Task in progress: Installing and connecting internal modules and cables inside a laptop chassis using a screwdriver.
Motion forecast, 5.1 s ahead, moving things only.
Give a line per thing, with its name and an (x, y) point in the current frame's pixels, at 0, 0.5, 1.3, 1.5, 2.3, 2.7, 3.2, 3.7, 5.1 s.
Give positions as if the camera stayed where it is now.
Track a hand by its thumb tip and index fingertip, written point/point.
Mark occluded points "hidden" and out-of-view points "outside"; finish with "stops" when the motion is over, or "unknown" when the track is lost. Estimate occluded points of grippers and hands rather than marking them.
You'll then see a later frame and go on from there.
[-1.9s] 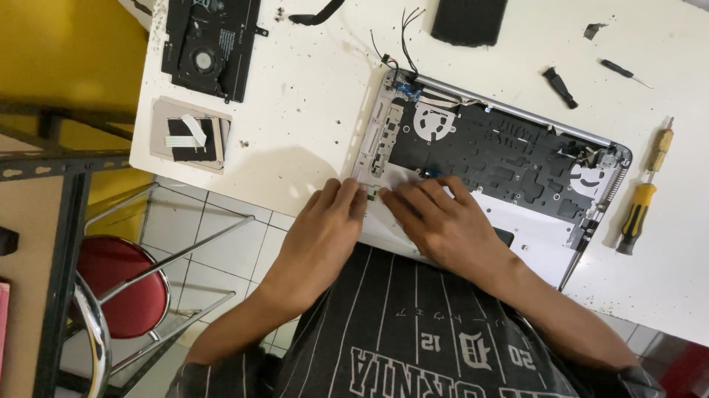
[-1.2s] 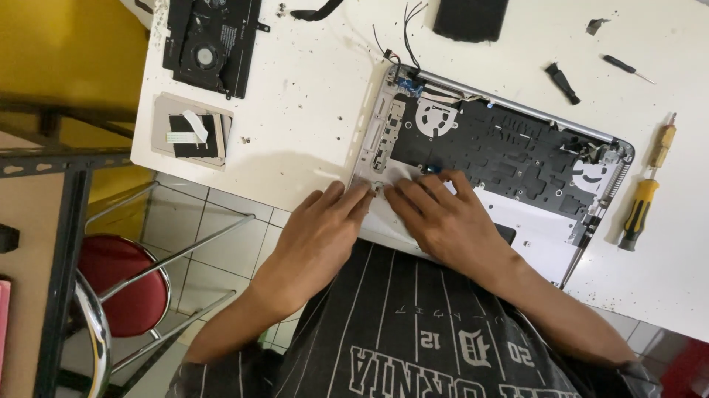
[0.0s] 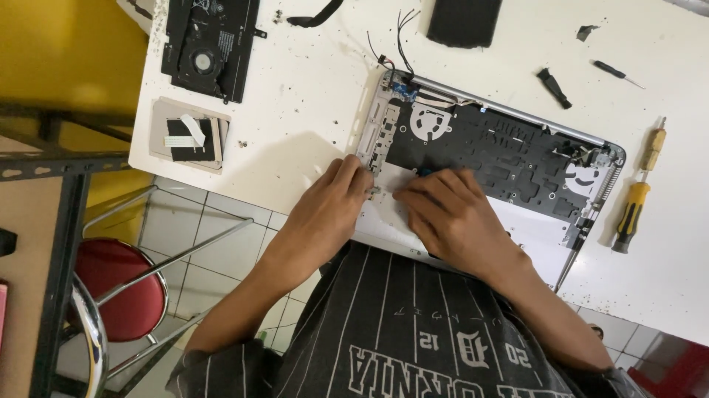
small green circuit board: (372, 190) (388, 192) (360, 194) (360, 192) (362, 193) (361, 194) (363, 194) (363, 194) (368, 190)
left hand: (361, 196)/(366, 188) (387, 200)/(389, 183) (346, 195)/(348, 172) (347, 194)/(348, 169) (352, 187)/(352, 172) (353, 185)/(353, 173) (357, 184)/(352, 174) (356, 187)/(365, 183) (364, 189)/(366, 183)
right hand: (408, 203)/(398, 200) (394, 209)/(390, 186) (371, 198)/(367, 189) (370, 193)/(366, 185) (371, 196)/(367, 187) (374, 193)/(369, 187) (383, 195)/(378, 197) (386, 199)/(379, 196) (393, 205)/(382, 197)

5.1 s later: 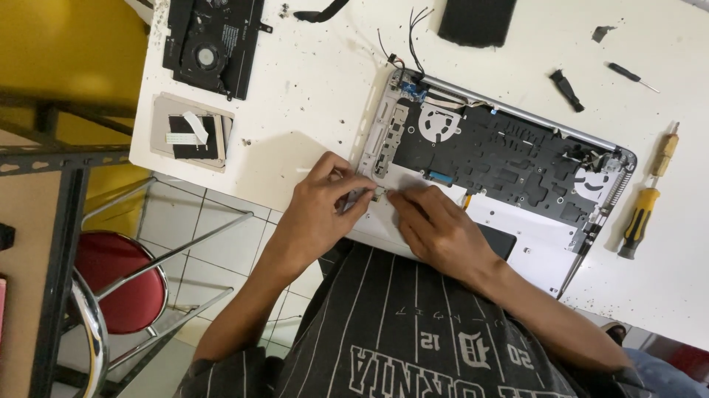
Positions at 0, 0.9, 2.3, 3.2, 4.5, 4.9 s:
small green circuit board: (376, 195) (376, 195) (392, 198) (371, 196) stops
left hand: (371, 193)/(373, 187) (368, 193)/(369, 190) (392, 204)/(400, 199) (346, 208)/(347, 175) (364, 192)/(353, 178) (364, 192)/(354, 181)
right hand: (401, 210)/(389, 201) (397, 211)/(387, 199) (390, 214)/(393, 207) (383, 202)/(377, 193) (389, 206)/(385, 203) (395, 206)/(386, 202)

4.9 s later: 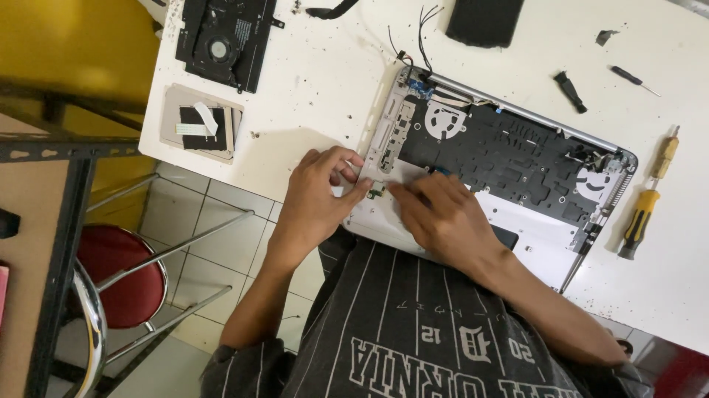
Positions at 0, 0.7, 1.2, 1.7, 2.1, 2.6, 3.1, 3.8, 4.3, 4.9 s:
yellow and black screwdriver: (650, 193) (650, 193) (650, 193) (650, 193) (663, 194) (555, 201) (415, 171) (434, 184) (466, 204) (485, 212)
tiny dark screw: (347, 138) (347, 138) (347, 138) (347, 138) (347, 138) (347, 138) hidden hidden hidden (388, 174)
left hand: (370, 183)/(361, 171) (347, 155)/(355, 165) (340, 131)/(349, 121) (436, 87)/(462, 99) (535, 117)/(552, 129) (379, 94)/(396, 86) (331, 129)/(335, 120) (345, 148)/(343, 138) (354, 152)/(356, 151) (373, 171)/(382, 163)
right hand: (401, 198)/(391, 193) (391, 208)/(387, 190) (549, 180)/(551, 162) (685, 210)/outside (675, 208)/(691, 200) (575, 216)/(575, 196) (423, 187)/(423, 175) (439, 200)/(444, 189) (494, 214)/(499, 199) (521, 235)/(524, 216)

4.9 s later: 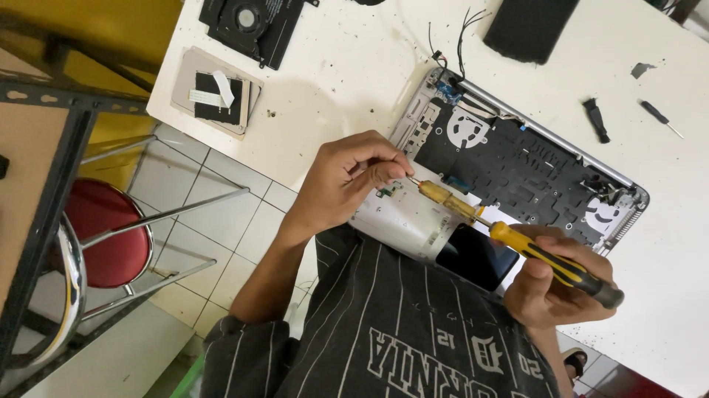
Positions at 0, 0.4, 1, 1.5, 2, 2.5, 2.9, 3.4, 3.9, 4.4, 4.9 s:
yellow and black screwdriver: (502, 231) (502, 230) (507, 228) (472, 223) (462, 219) (438, 212) (407, 196) (410, 209) (414, 221) (416, 205) (390, 198)
left hand: (402, 174)/(411, 167) (406, 173)/(413, 165) (405, 189)/(413, 170) (392, 179)/(390, 156) (392, 179)/(386, 157) (391, 180)/(386, 162) (392, 181)/(384, 166) (393, 182)/(378, 180) (384, 190)/(375, 178) (368, 189)/(369, 182) (379, 187)/(366, 174)
right hand: (543, 262)/(547, 242) (537, 260)/(543, 241) (539, 254)/(573, 252) (487, 237)/(499, 221) (473, 234)/(490, 218) (446, 247)/(444, 210) (416, 212)/(421, 196) (450, 213)/(426, 227) (463, 226)/(415, 228) (435, 219)/(417, 198) (390, 231)/(419, 207)

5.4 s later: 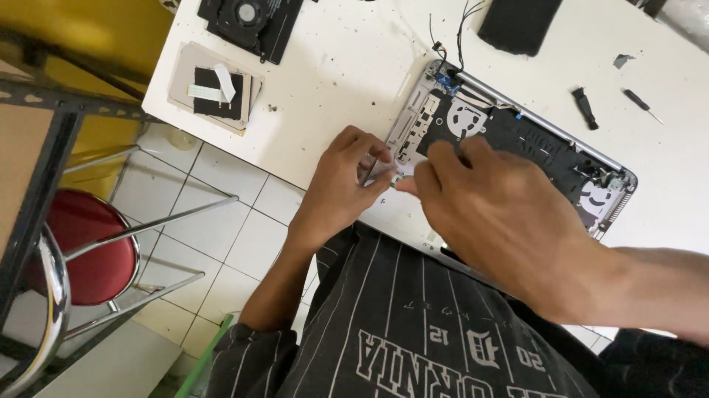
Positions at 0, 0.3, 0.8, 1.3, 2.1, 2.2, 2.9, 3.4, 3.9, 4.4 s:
yellow and black screwdriver: (427, 172) (439, 169) (411, 180) (407, 179) hidden hidden (527, 206) (519, 189) (522, 174) (524, 180)
left hand: (393, 172)/(390, 162) (396, 178)/(396, 170) (397, 177)/(395, 172) (396, 176)/(397, 169) (388, 175)/(394, 172) (391, 179)/(393, 173) (403, 177)/(403, 176) (406, 176)/(408, 173) (385, 96)/(391, 89) (427, 120)/(420, 114)
right hand: (444, 188)/(446, 159) (484, 177)/(447, 150) (465, 213)/(454, 219) (501, 206)/(467, 226) (479, 193)/(462, 226) (499, 204)/(482, 236) (537, 223)/(537, 205) (527, 208)/(530, 183) (521, 196)/(522, 172) (519, 198)/(527, 174)

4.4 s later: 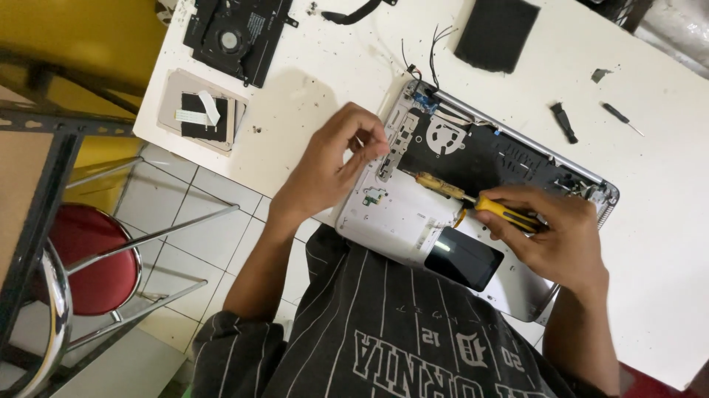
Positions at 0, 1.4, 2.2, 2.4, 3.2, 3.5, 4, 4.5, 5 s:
yellow and black screwdriver: (484, 205) (499, 225) (497, 228) (491, 221) (417, 207) (406, 203) (404, 201) (382, 202) (364, 199)
tiny dark screw: hidden (426, 184) (395, 199) (388, 195) hidden hidden hidden hidden hidden
left hand: (386, 150)/(382, 143) (440, 178)/(440, 183) (372, 207)/(376, 193) (370, 207)/(371, 193) (351, 201)/(362, 190) (348, 198)/(355, 189) (349, 198)/(355, 188) (351, 199)/(355, 192) (350, 207)/(353, 193)
right hand: (480, 222)/(487, 198) (499, 236)/(495, 215) (511, 245)/(560, 221) (522, 228)/(602, 228) (423, 222)/(432, 189) (408, 217)/(416, 185) (419, 223)/(411, 186) (390, 225)/(437, 241) (417, 233)/(350, 216)

